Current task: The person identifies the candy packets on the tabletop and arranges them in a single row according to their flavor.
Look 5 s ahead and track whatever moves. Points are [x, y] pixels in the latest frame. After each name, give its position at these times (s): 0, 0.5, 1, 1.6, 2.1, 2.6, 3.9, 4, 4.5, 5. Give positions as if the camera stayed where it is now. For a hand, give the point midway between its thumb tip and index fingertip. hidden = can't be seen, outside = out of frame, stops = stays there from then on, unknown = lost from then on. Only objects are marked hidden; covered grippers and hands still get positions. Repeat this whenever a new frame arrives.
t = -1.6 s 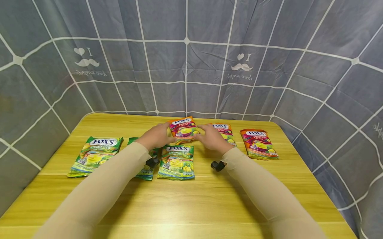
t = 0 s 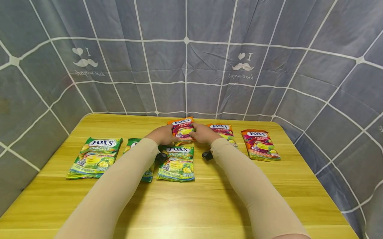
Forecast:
orange Fox's Fruits candy packet: [183, 131] [184, 132] [184, 131] [184, 130] [186, 126] [190, 126] [213, 155] [213, 158] [214, 162] [215, 163]
left hand: [176, 134] [176, 134] [175, 132] [176, 130] [177, 126] [181, 124] [204, 151] [205, 154] [206, 160] [205, 164]
right hand: [188, 128] [188, 128] [188, 128] [189, 127] [191, 124] [196, 122] [219, 148] [219, 151] [221, 157] [220, 161]

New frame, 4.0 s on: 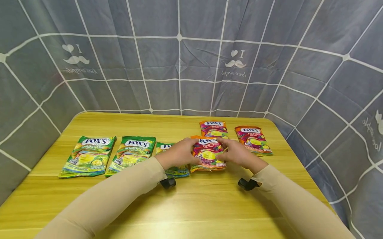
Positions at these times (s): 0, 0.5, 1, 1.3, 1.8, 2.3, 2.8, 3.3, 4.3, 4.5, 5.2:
left hand: [199, 151] [200, 157] [200, 161] [200, 163] [200, 164] [200, 164] [199, 165] [199, 166] [199, 166] [199, 166] [201, 145]
right hand: [213, 147] [215, 154] [214, 157] [214, 158] [213, 159] [213, 159] [213, 159] [213, 159] [213, 159] [213, 159] [219, 144]

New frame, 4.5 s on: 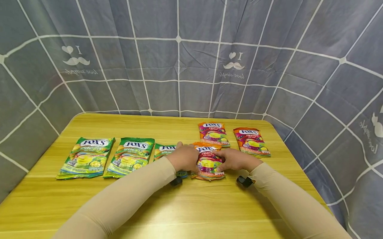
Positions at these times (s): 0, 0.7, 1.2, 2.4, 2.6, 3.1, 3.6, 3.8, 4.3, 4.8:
orange Fox's Fruits candy packet: [213, 134] [213, 134] [213, 134] [212, 133] [212, 134] [213, 132] [213, 128] [214, 125] [217, 120] [225, 126]
left hand: [197, 168] [200, 146] [204, 135] [205, 135] [205, 135] [205, 133] [205, 130] [205, 127] [208, 121] [216, 124]
right hand: [211, 160] [217, 146] [222, 131] [218, 133] [218, 133] [219, 131] [219, 127] [220, 125] [224, 120] [234, 124]

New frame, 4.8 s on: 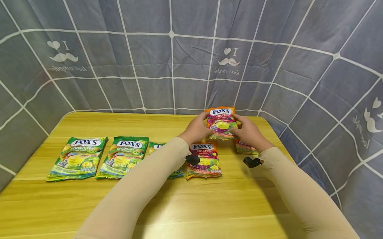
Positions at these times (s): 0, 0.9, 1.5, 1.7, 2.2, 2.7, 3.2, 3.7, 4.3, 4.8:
orange Fox's Fruits candy packet: [221, 123] [239, 152] [240, 160] [239, 159] stops
left hand: [211, 121] [228, 149] [229, 159] [229, 159] [229, 160] [228, 159] [226, 160] stops
right hand: [229, 121] [245, 148] [244, 158] [244, 158] [242, 158] stops

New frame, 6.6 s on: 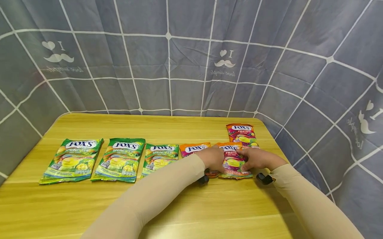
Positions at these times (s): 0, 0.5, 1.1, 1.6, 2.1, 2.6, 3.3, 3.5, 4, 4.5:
red-orange Fox's Fruits candy packet: [242, 137] [242, 137] [242, 137] [243, 136] [245, 133] [249, 122] [258, 127] [260, 131] [265, 143] [264, 155]
left hand: [221, 169] [227, 151] [232, 142] [236, 140] [239, 136] [243, 128] [249, 127] [251, 131] [256, 144] [254, 159]
right hand: [236, 161] [243, 143] [249, 136] [249, 138] [251, 132] [257, 123] [265, 126] [267, 129] [271, 138] [269, 149]

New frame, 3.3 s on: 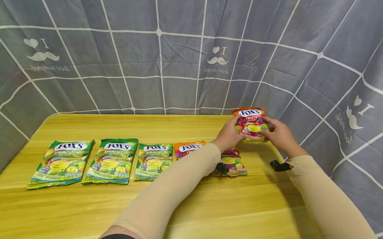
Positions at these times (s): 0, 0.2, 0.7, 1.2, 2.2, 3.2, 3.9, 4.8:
red-orange Fox's Fruits candy packet: [251, 125] [254, 128] [258, 141] [258, 152] [258, 156] stops
left hand: [243, 125] [244, 128] [250, 142] [248, 157] [249, 159] stops
right hand: [259, 124] [261, 126] [265, 135] [263, 146] [264, 156] stops

